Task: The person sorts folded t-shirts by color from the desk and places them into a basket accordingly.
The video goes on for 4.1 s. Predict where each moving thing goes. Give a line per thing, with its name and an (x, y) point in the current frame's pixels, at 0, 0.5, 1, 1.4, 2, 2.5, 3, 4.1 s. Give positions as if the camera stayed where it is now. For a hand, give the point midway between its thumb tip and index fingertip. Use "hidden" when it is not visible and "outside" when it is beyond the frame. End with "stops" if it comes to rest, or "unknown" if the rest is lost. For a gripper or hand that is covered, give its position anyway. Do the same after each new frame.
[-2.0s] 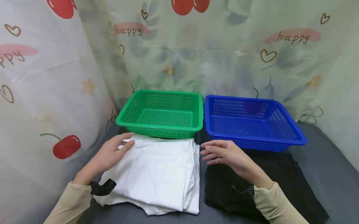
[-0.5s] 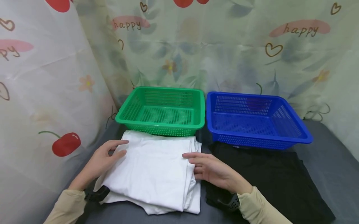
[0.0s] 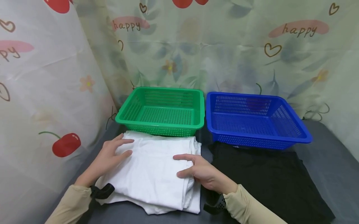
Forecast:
folded white t-shirt: (154, 170) (156, 169) (163, 169) (164, 170) (164, 170) (164, 166) (165, 156) (166, 129)
left hand: (134, 146) (135, 146) (140, 148) (142, 151) (150, 157) (148, 149) (147, 139) (147, 115)
right hand: (175, 164) (181, 162) (189, 161) (190, 162) (189, 162) (191, 158) (193, 148) (194, 121)

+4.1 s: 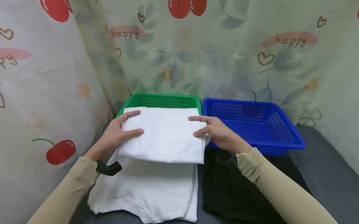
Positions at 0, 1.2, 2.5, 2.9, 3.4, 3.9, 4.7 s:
folded white t-shirt: (163, 135) (160, 120) stops
folded white t-shirt with curved collar: (150, 185) (150, 185) (150, 185) (150, 185) (150, 185) (151, 176) (151, 175)
left hand: (144, 120) (141, 101) (134, 148) (129, 151) (131, 152) (130, 151) (134, 157)
right hand: (191, 127) (185, 107) (194, 146) (192, 150) (189, 150) stops

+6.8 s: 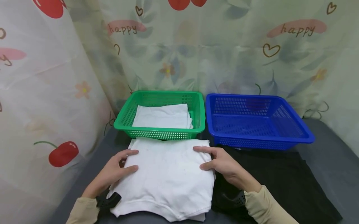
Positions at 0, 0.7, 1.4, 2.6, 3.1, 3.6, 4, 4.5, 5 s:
folded white t-shirt with curved collar: (165, 177) (166, 177) (162, 168) (163, 121) (162, 111) (162, 115) stops
left hand: (141, 158) (143, 157) (132, 150) (135, 111) (138, 98) (140, 101) (140, 104) (145, 140) (135, 149)
right hand: (196, 157) (195, 157) (196, 152) (196, 102) (192, 96) (186, 99) (193, 106) (202, 137) (200, 149)

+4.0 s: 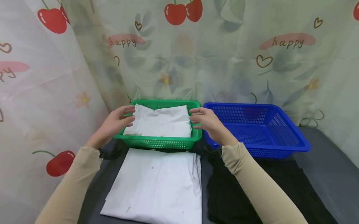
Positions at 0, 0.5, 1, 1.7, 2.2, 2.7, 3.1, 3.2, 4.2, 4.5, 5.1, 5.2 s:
left hand: (138, 112) (142, 148) (133, 157) (139, 165) stops
right hand: (189, 114) (198, 144) (196, 156) (185, 167) (184, 171) stops

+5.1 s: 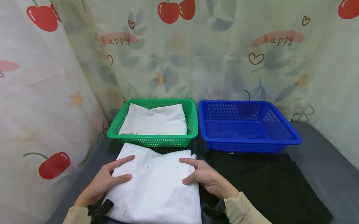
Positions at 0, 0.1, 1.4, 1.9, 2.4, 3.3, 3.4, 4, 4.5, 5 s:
folded white t-shirt with small stains: (155, 185) (155, 186) (154, 167) (155, 147) (158, 124) (154, 116) stops
left hand: (135, 163) (135, 163) (126, 153) (124, 136) (130, 114) (131, 103) (132, 106) (152, 114) (193, 149) (206, 165)
right hand: (181, 169) (181, 169) (182, 150) (184, 132) (188, 110) (178, 109) (178, 113) (192, 112) (217, 127) (255, 152)

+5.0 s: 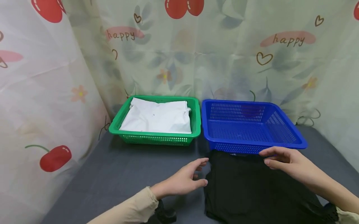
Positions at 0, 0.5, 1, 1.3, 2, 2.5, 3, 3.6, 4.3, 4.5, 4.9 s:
folded black t-shirt: (260, 190) (260, 190) (260, 190) (260, 190) (265, 189) (261, 189) (264, 191) (266, 196) (264, 199) stops
left hand: (208, 166) (218, 172) (221, 171) (224, 172) (230, 177) (231, 175) (232, 174) (228, 179) stops
right hand: (259, 154) (287, 172) (291, 175) (288, 175) (287, 175) (283, 172) (279, 173) (276, 179) stops

